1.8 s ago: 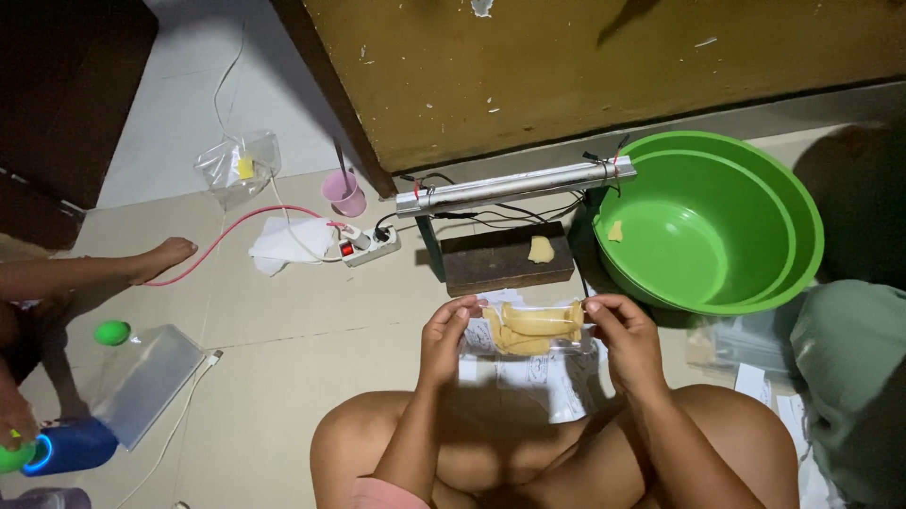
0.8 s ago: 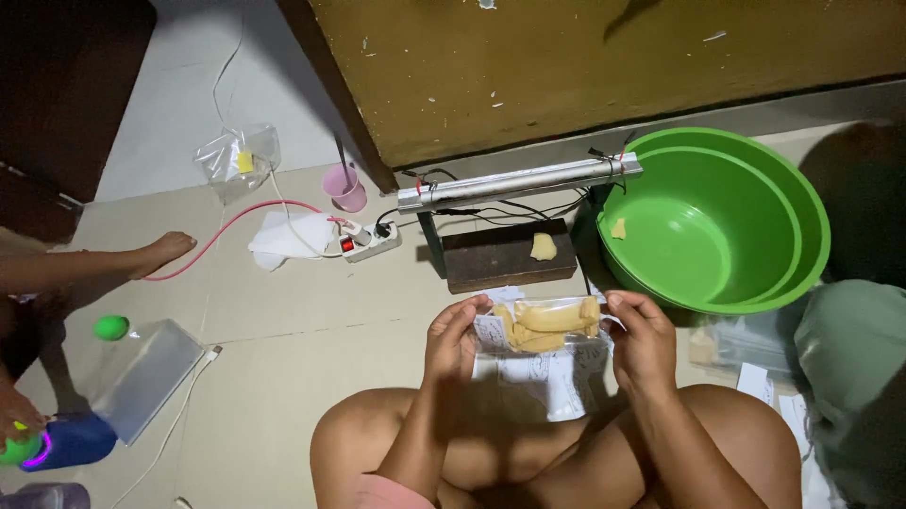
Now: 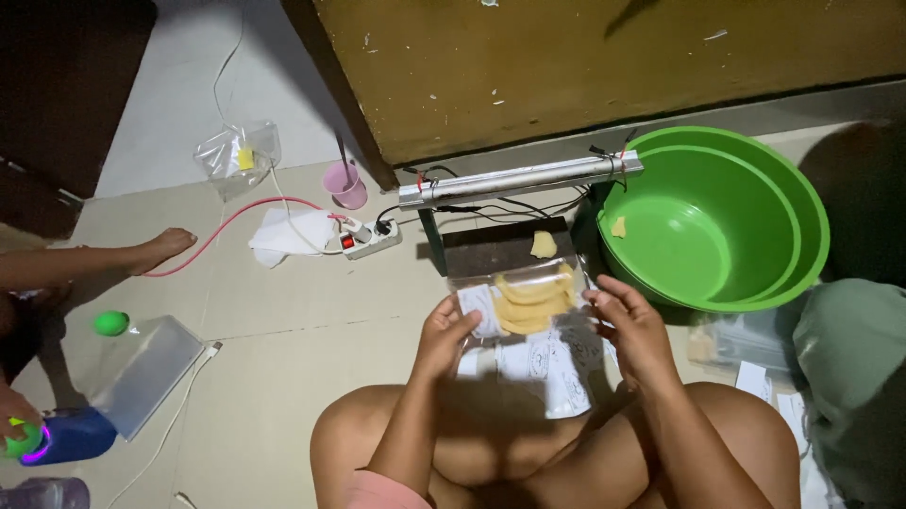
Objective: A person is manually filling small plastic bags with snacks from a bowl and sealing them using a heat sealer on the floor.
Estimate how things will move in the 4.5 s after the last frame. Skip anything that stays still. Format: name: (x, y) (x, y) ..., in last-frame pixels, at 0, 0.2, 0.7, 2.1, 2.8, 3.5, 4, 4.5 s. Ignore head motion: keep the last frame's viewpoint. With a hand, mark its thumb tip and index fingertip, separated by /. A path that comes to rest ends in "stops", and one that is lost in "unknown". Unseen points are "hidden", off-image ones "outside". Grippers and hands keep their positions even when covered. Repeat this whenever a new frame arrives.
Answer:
clear plastic bag of yellow snacks: (525, 301) (523, 296) (537, 288) (546, 323) (541, 360) (526, 384) hidden hidden
left hand: (482, 315)/(474, 291) (475, 309)/(470, 287) (497, 336)/(479, 289) (501, 353)/(496, 292) (504, 337)/(506, 327) (450, 293)/(452, 280) (469, 305)/(465, 287) (476, 307)/(475, 292)
right hand: (600, 298)/(600, 282) (593, 305)/(591, 294) (615, 293)/(624, 283) (619, 290)/(628, 271) (558, 319)/(557, 314) (583, 339)/(569, 346) (681, 264)/(668, 265) (607, 296)/(600, 276)

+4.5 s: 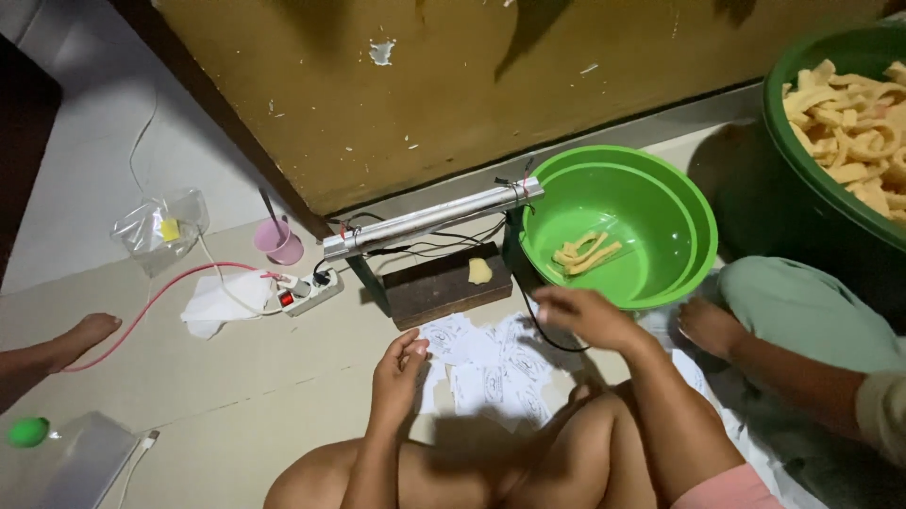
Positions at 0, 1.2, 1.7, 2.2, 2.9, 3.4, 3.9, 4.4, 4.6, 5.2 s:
clear plastic bag of yellow snacks: (585, 253) (579, 260) (578, 266) (621, 204) (424, 354) (400, 341) (360, 344) (356, 333) (363, 328) (445, 367)
left hand: (421, 345)/(420, 330) (448, 340)/(455, 353) unknown
right hand: (541, 313)/(534, 295) (591, 259)/(600, 236) (582, 268)/(584, 262) (606, 225)/(622, 204) (456, 407)/(427, 359) (508, 309)/(501, 296) (486, 394)/(478, 385) (449, 344)/(450, 335) (462, 348)/(457, 332) (513, 357)/(526, 381)

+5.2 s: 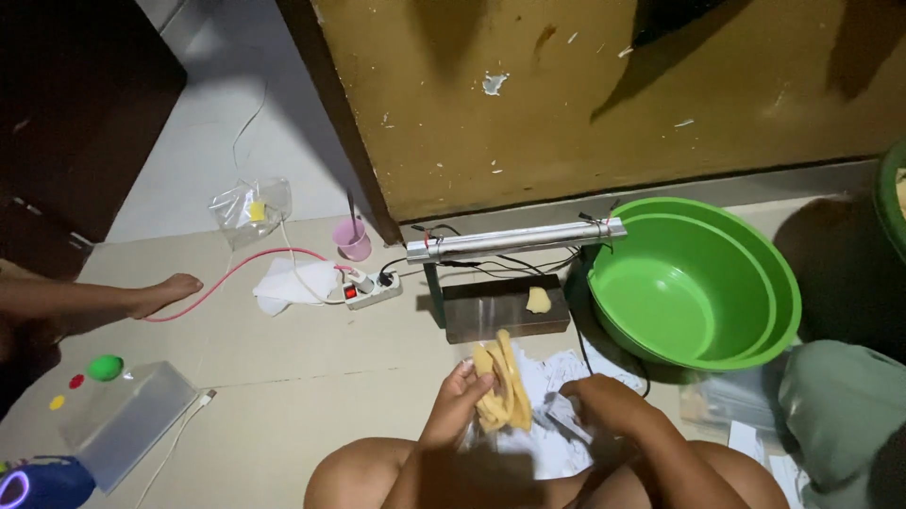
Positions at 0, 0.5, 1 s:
clear plastic bag of yellow snacks: (500, 386) (531, 430) (529, 405)
small white paper label: (561, 410) (583, 334) (567, 380)
left hand: (491, 375)/(495, 363) (529, 445)/(532, 394) (533, 435)/(519, 371)
right hand: (565, 391)/(576, 418) (592, 337)/(589, 341) (576, 376)/(575, 382)

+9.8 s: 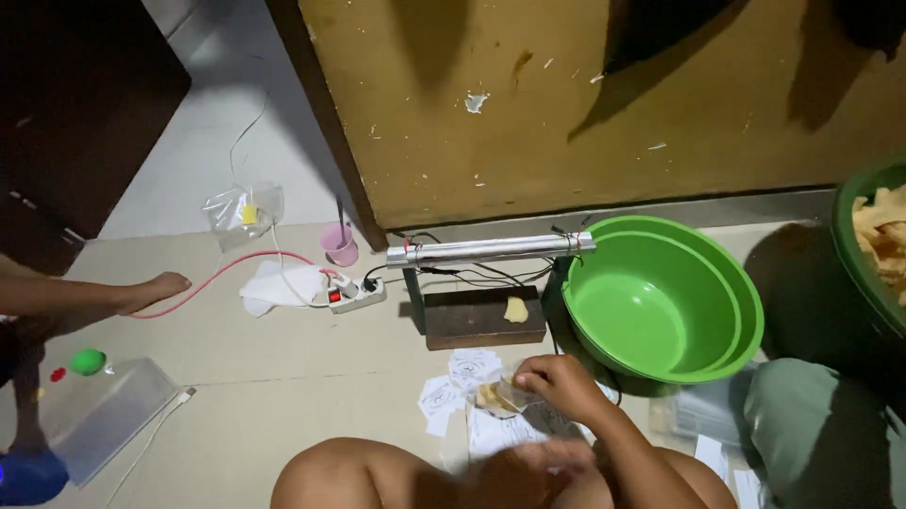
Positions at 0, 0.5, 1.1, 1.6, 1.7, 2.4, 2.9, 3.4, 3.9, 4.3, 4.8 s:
small white paper label: hidden hidden hidden (490, 379) (473, 367) (496, 407) hidden hidden hidden hidden hidden
right hand: (520, 381)/(516, 386) (516, 388)/(515, 394) (510, 391)/(515, 397) (533, 352)/(527, 331) (546, 343)/(538, 327) (521, 368)/(515, 371) (537, 376)/(526, 376) (526, 381)/(517, 382) (535, 373)/(526, 376) stops

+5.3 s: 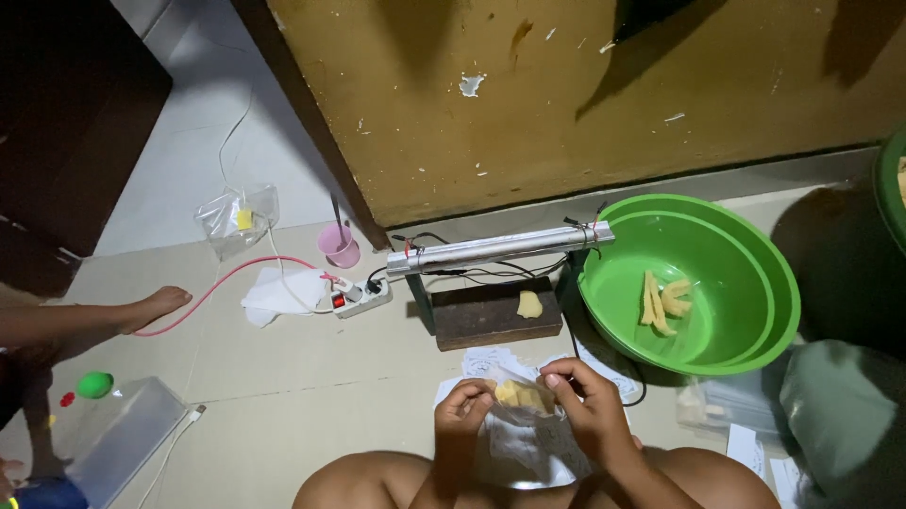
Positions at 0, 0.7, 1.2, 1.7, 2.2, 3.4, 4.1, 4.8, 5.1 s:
clear plastic bag of yellow snacks: (520, 396) (521, 395) (521, 395) (523, 396) (523, 395) (525, 395) (526, 395) (524, 366) (520, 382)
small white paper label: hidden hidden hidden hidden hidden hidden hidden (514, 385) (514, 404)
left hand: (488, 399)/(493, 397) (491, 397)/(495, 393) (492, 397)/(496, 391) (493, 396)/(496, 390) (493, 396)/(497, 390) (494, 397)/(495, 385) (495, 397)/(496, 386) (500, 362)/(505, 359) (499, 364)/(505, 367)
right hand: (553, 377)/(542, 379) (552, 377)/(542, 378) (552, 377)/(541, 377) (553, 376)/(541, 378) (553, 376)/(542, 378) (553, 377)/(542, 377) (552, 375)/(542, 376) (563, 352)/(554, 347) (557, 351)/(546, 352)

